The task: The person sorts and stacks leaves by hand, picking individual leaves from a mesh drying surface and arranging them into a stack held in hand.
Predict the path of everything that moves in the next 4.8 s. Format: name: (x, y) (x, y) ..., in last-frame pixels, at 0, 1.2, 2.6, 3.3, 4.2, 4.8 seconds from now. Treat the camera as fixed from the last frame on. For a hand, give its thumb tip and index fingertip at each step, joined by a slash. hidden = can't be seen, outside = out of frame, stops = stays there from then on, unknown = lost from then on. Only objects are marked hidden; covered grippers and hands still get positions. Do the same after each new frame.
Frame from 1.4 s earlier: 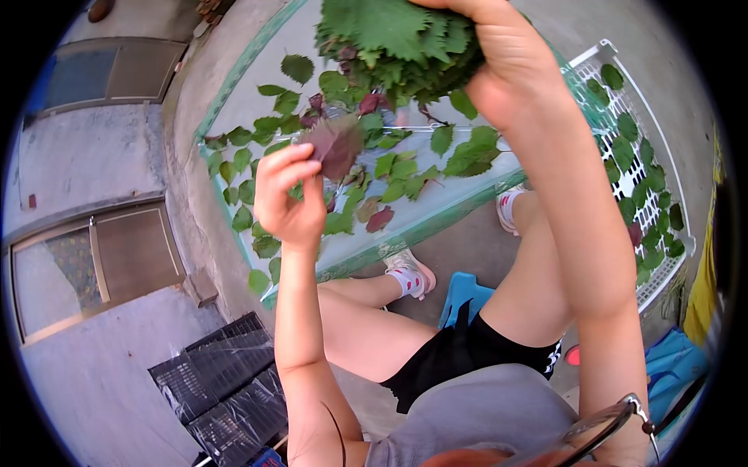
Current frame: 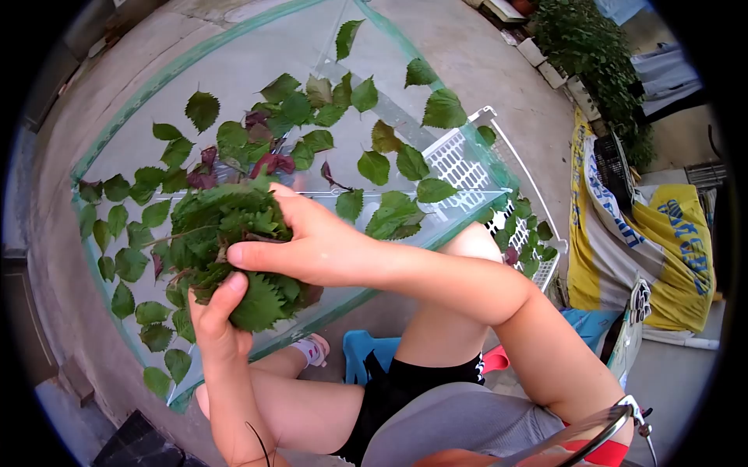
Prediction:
stack of green leaves: (240, 251) (213, 253) (222, 256) (222, 255) (215, 257) (242, 251)
dark green serrated leaf: (349, 207) (345, 207) (266, 225) (248, 231) (226, 236) (268, 239)
green leaf with purple underside: hidden (343, 251) (343, 251) hidden (331, 233) (300, 224)
left hand: (232, 279)/(221, 235) (181, 261)/(185, 236) (233, 259)/(226, 236) (240, 265)/(228, 242) (204, 259)/(203, 238) (249, 255)/(239, 236)
right hand: (237, 254)/(226, 215) (355, 217)/(351, 211) (266, 245)/(254, 227) (259, 255)/(248, 239) (339, 226)/(328, 224) (285, 230)/(276, 216)

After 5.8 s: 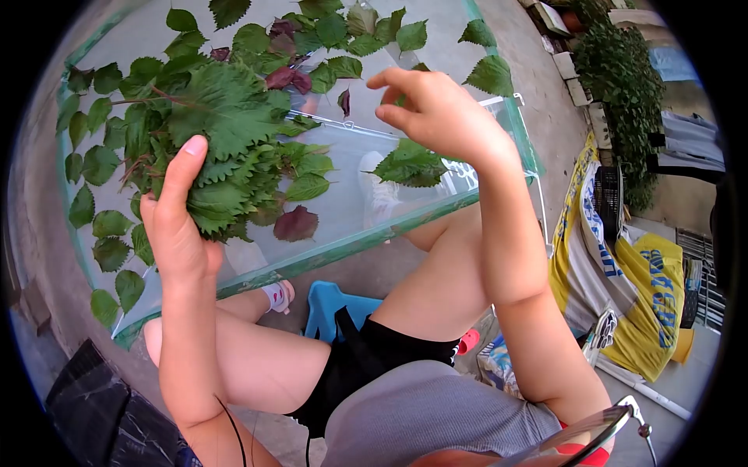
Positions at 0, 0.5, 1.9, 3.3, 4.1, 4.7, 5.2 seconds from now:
stack of green leaves: (210, 146) (217, 143) (218, 144) (250, 146) (223, 138) (198, 140) (202, 134)
green leaf with purple underside: (224, 111) (233, 109) (232, 109) (265, 121) hidden hidden hidden
large green leaf: (409, 166) (410, 170) (394, 163) (325, 106) (248, 140) (216, 136) (219, 133)
left hand: (194, 142)/(197, 129) (197, 139)/(204, 129) (197, 137)/(205, 129) (252, 145)/(241, 125) (221, 141)/(208, 117) (192, 132)/(205, 121) (189, 134)/(204, 125)
right hand: (387, 104)/(378, 82) (408, 157)/(402, 142) (373, 151)/(350, 124) (335, 116)/(341, 107) (358, 134)/(380, 147) (658, 290)/(597, 321) (666, 293)/(600, 342)

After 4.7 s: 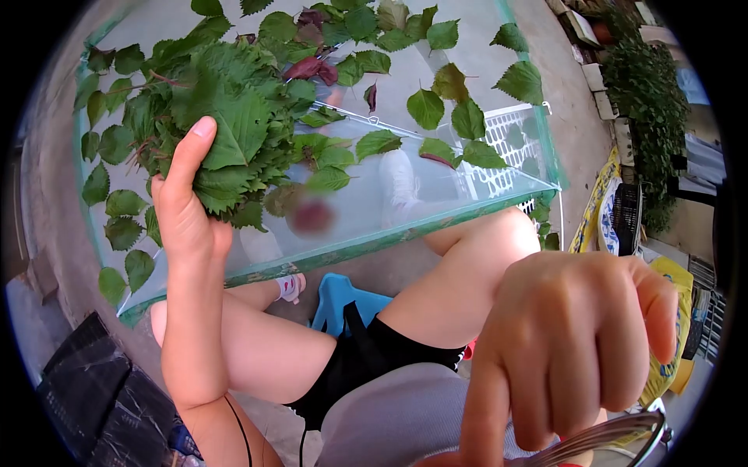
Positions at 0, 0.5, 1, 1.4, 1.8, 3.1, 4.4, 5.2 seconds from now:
stack of green leaves: (216, 128) (221, 122) (215, 122) (205, 122) (203, 120) (112, 139) (100, 132) (197, 140)
large green leaf: (234, 126) (236, 125) (224, 122) (209, 122) (212, 125) (136, 116) (103, 112) hidden
broad dark green leaf: (360, 22) (360, 22) (360, 22) (360, 22) (360, 22) (360, 22) (354, 25) (243, 153)
left hand: (209, 120)/(224, 109) (207, 122)/(223, 112) (191, 119)/(205, 108) (180, 120)/(195, 108) (178, 122)/(192, 109) (99, 150)/(95, 121) (73, 135)/(94, 110) (201, 147)/(196, 116)
right hand: (670, 337)/(606, 356) (677, 341)/(605, 377) (675, 358)/(616, 366) (670, 349)/(614, 355) (683, 334)/(612, 354) (491, 33)/(482, 59) (352, 30)/(363, 32) (275, 152)/(319, 145)

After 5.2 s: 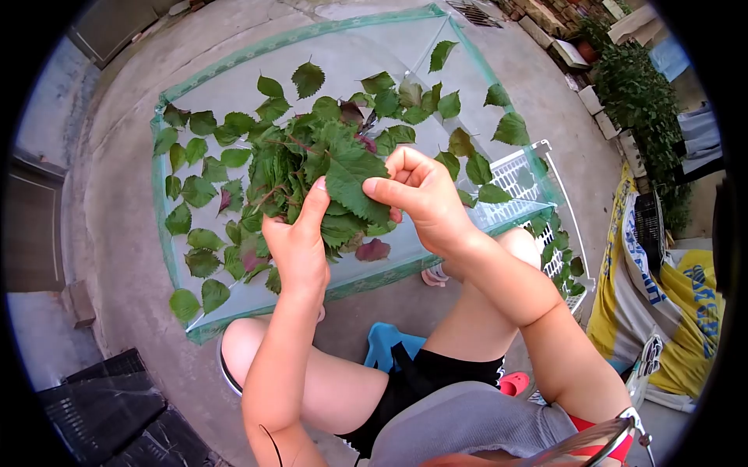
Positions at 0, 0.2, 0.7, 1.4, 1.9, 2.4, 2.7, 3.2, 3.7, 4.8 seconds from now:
stack of green leaves: (310, 181) (317, 179) (306, 173) (278, 170) (260, 168) (258, 170) (276, 172) (282, 171) (286, 172) (299, 183)
broad dark green leaf: (356, 181) (355, 169) (338, 173) (303, 160) (280, 152) (278, 152) (295, 152) (302, 152) (307, 153) (315, 170)
green oval leaf: hidden hidden hidden (385, 120) (385, 120) (381, 129) (404, 178) (418, 175) (420, 172) (406, 180)
small round green leaf: hidden hidden hidden hidden hidden (390, 107) (396, 123) (406, 151) (416, 179) hidden
right hand: (368, 184)/(387, 183) (365, 174)/(387, 178) (361, 176)/(376, 177) (421, 96)/(419, 93) (386, 100)/(380, 95) (408, 115)/(411, 112) (426, 166)/(427, 164) (436, 164)/(433, 161) (435, 160)/(439, 159) (415, 165)/(411, 166)

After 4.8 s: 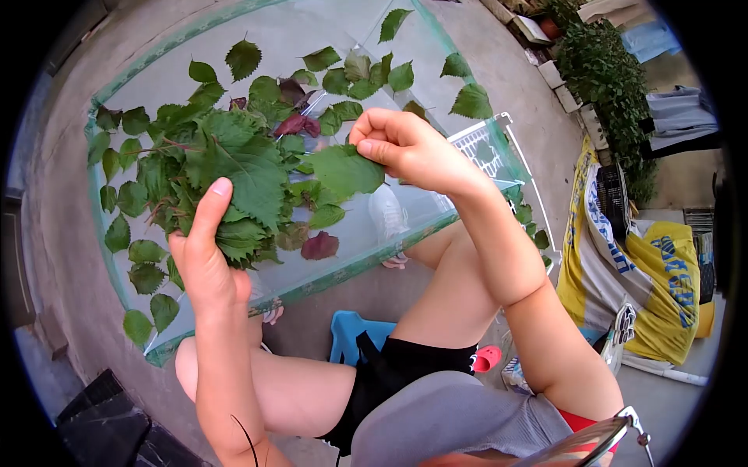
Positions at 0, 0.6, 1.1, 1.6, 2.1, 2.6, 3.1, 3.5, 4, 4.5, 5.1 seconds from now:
stack of green leaves: (222, 184) (222, 188) (227, 186) (219, 189) (231, 186) (278, 195) (286, 191) (278, 192) (273, 195) (271, 193) (305, 199)
broad dark green leaf: (240, 166) (236, 176) (243, 174) (237, 175) (250, 170) (285, 163) hidden hidden hidden hidden hidden
green oval leaf: (346, 170) (381, 204) stops
bright green round leaf: (392, 143) (392, 143) (394, 143) (361, 141) (354, 186) (327, 200) (309, 200) (303, 200) (300, 200) (295, 199) (334, 202)
green pointed leaf: (434, 145) (434, 145) (434, 145) (434, 145) (434, 145) (434, 145) (434, 145) (434, 145) (428, 143) (447, 133) (390, 146)
left hand: (220, 183)/(210, 167) (209, 191)/(203, 176) (213, 188)/(207, 174) (203, 191)/(200, 174) (225, 187)/(218, 172) (288, 198)/(273, 174) (300, 204)/(275, 174) (284, 201)/(268, 178) (282, 202)/(261, 179) (275, 205)/(258, 182) (318, 205)/(298, 179)
right hand: (360, 147)/(356, 149) (388, 167)/(389, 163) (408, 141)/(400, 138) (382, 134)/(376, 130) (370, 179)/(368, 165) (345, 191)/(341, 172) (363, 151)/(364, 128) (446, 147)/(450, 143) (440, 157)/(443, 153) (463, 145)/(460, 142) (475, 171)/(427, 148)

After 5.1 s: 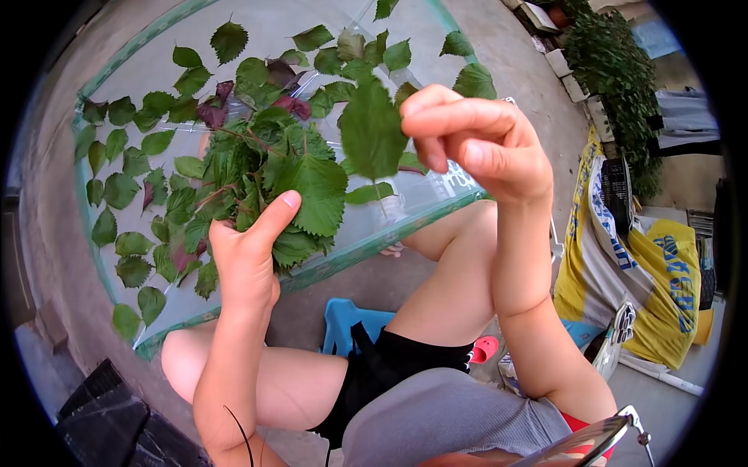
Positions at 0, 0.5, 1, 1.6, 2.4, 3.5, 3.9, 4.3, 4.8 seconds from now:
stack of green leaves: (280, 189) (291, 197) (273, 193) (258, 190) (283, 194) (259, 189) (259, 190) (266, 188) (281, 192)
bright green round leaf: (312, 193) (313, 186) (315, 179) (300, 175) hidden hidden hidden hidden hidden
green pointed leaf: (372, 128) (305, 203) (288, 213) (269, 211) hidden hidden hidden hidden hidden
green leaf with folded purple edge: (411, 163) (411, 163) (411, 163) (400, 165) (298, 184) (273, 187) (270, 190) (281, 189) hidden
large green leaf with purple back: (473, 82) (473, 82) (473, 82) (473, 82) (473, 82) (473, 82) (478, 75) (383, 139) (337, 208)
left hand: (293, 197)/(274, 167) (234, 184)/(273, 163) (253, 194)/(264, 173) (238, 190)/(250, 175) (248, 191)/(279, 173) (238, 183)/(245, 171) (236, 186)/(247, 174) (252, 183)/(251, 169) (262, 187)/(269, 176)
right hand: (473, 160)/(414, 132) (367, 201)/(335, 191) (404, 130)/(409, 119) (422, 162)/(422, 158) (340, 238)/(333, 227) (494, 69)/(502, 58) (492, 85)/(494, 77) (428, 144)/(424, 138) (382, 195)/(369, 211)

